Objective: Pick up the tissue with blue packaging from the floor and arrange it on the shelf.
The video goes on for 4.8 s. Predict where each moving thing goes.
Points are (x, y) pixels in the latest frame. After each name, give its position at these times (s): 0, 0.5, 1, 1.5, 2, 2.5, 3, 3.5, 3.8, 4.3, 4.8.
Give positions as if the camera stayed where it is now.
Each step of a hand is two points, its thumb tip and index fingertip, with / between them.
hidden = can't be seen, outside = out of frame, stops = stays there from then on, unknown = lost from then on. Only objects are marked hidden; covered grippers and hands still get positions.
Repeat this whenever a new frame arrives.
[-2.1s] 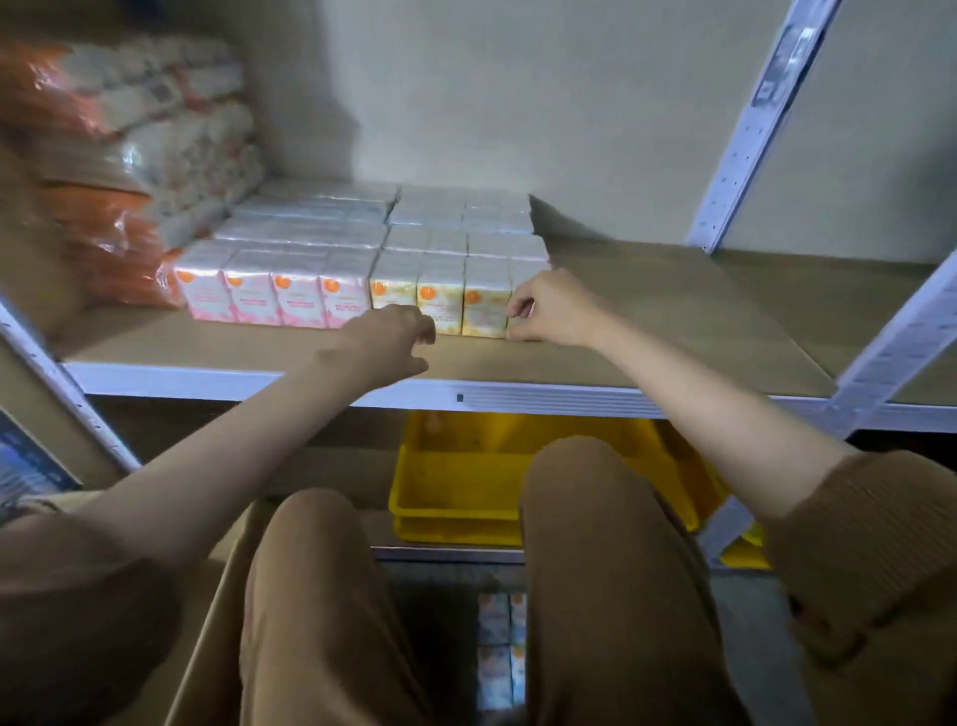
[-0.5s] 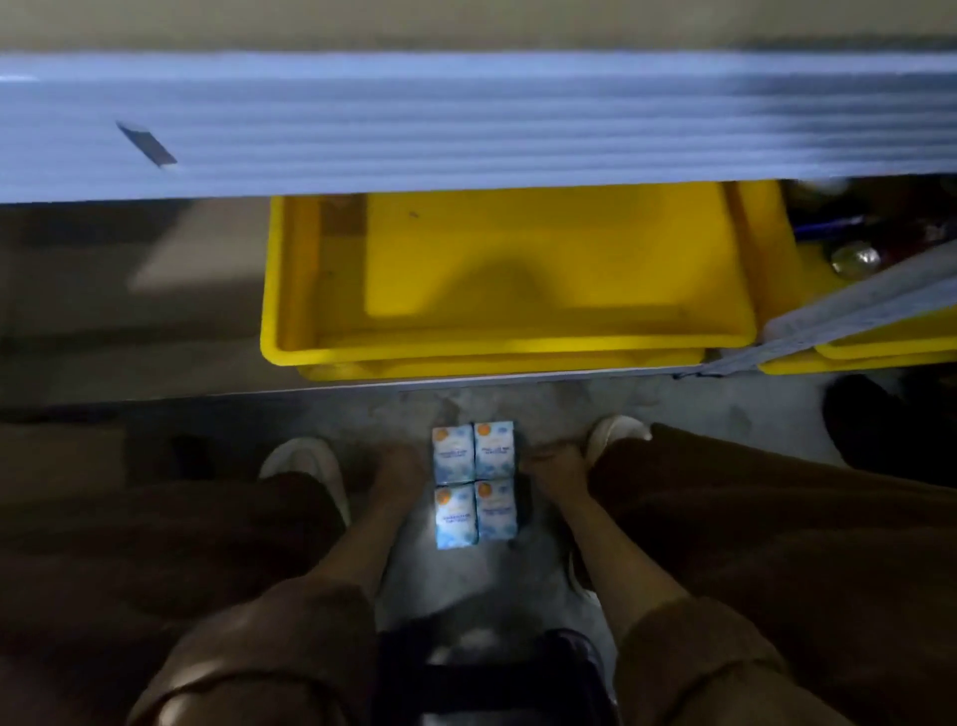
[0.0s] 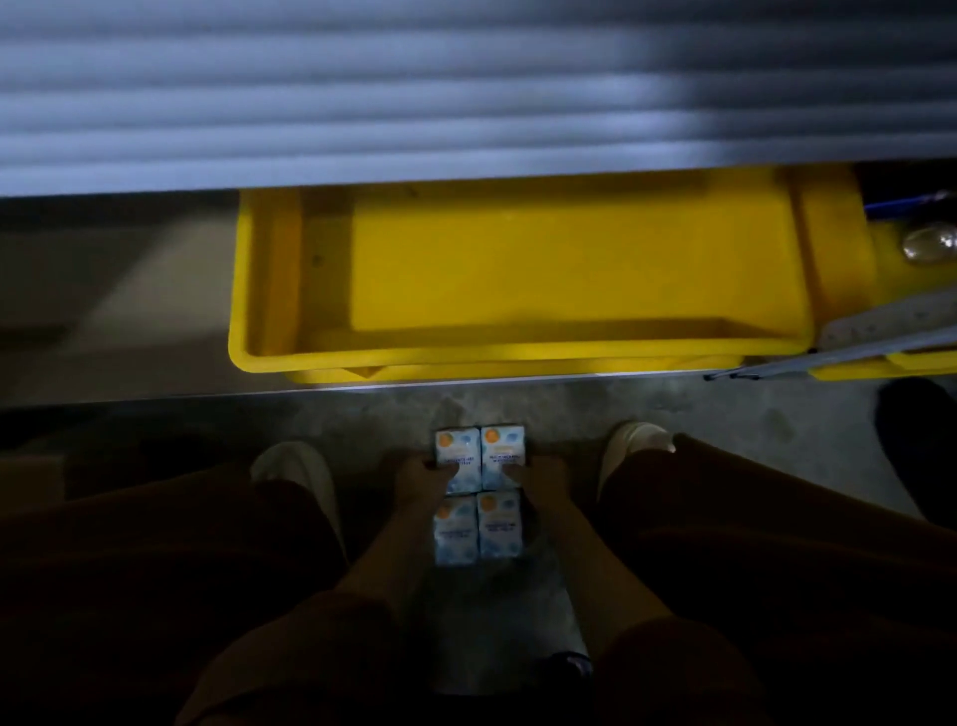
blue pocket tissue pack: (458, 458) (467, 456) (518, 423) (554, 460) hidden hidden hidden hidden hidden hidden hidden
blue pocket tissue pack: (502, 455) (519, 461) (615, 452) (699, 490) hidden hidden hidden hidden hidden hidden hidden
left hand: (454, 469)/(444, 469) (458, 468)/(450, 459) (511, 442)/(490, 424) (554, 492)/(506, 451) unknown
right hand: (500, 469)/(510, 470) (515, 480)/(527, 472) (600, 470)/(612, 469) (695, 531)/(707, 485) unknown

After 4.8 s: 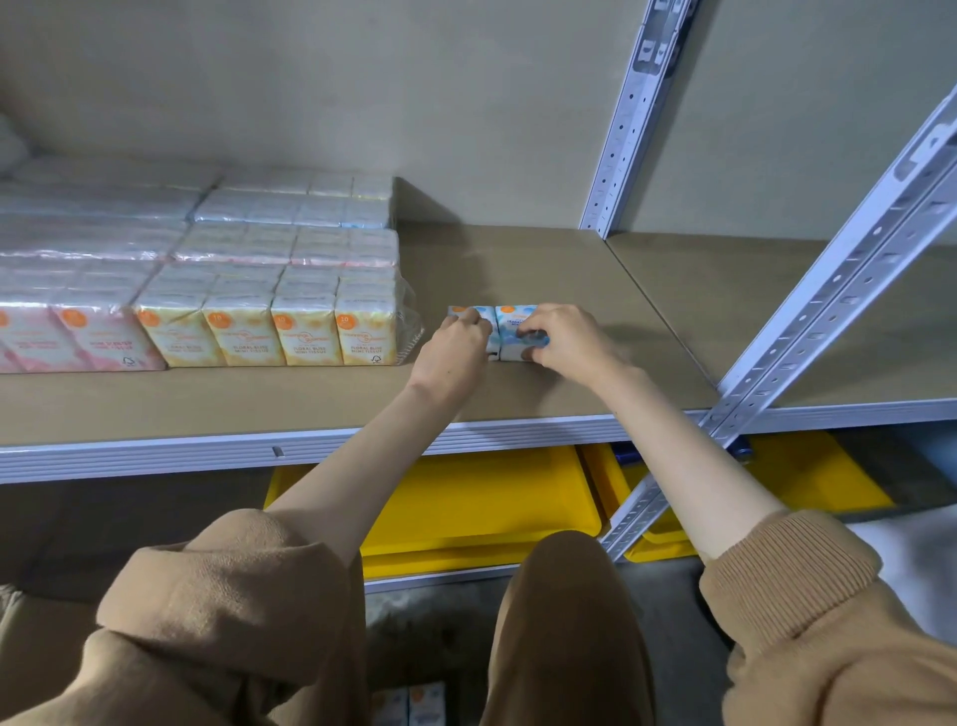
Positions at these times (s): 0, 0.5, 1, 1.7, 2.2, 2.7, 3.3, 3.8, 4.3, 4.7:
blue pocket tissue pack: (389, 708) (389, 708) (389, 708) outside outside (402, 651) (420, 537) (455, 415) (482, 375) (487, 380)
blue pocket tissue pack: (428, 705) (428, 705) (428, 705) outside outside (443, 645) (470, 541) (533, 419) (544, 372) (540, 379)
left hand: (475, 342)/(480, 324) (478, 474)/(483, 446) (387, 624)/(388, 613) (382, 717)/(371, 716) outside (389, 649)/(381, 643) (408, 555)/(397, 545) (440, 425)/(425, 421) (479, 371)/(458, 389) (498, 383)/(483, 352)
right hand: (525, 346)/(517, 325) (502, 464)/(497, 438) (452, 633)/(458, 620) (432, 715)/(445, 708) outside/(439, 725) (439, 638)/(441, 633) (467, 548)/(474, 537) (532, 423)/(531, 423) (545, 368)/(557, 367) (534, 381)/(538, 351)

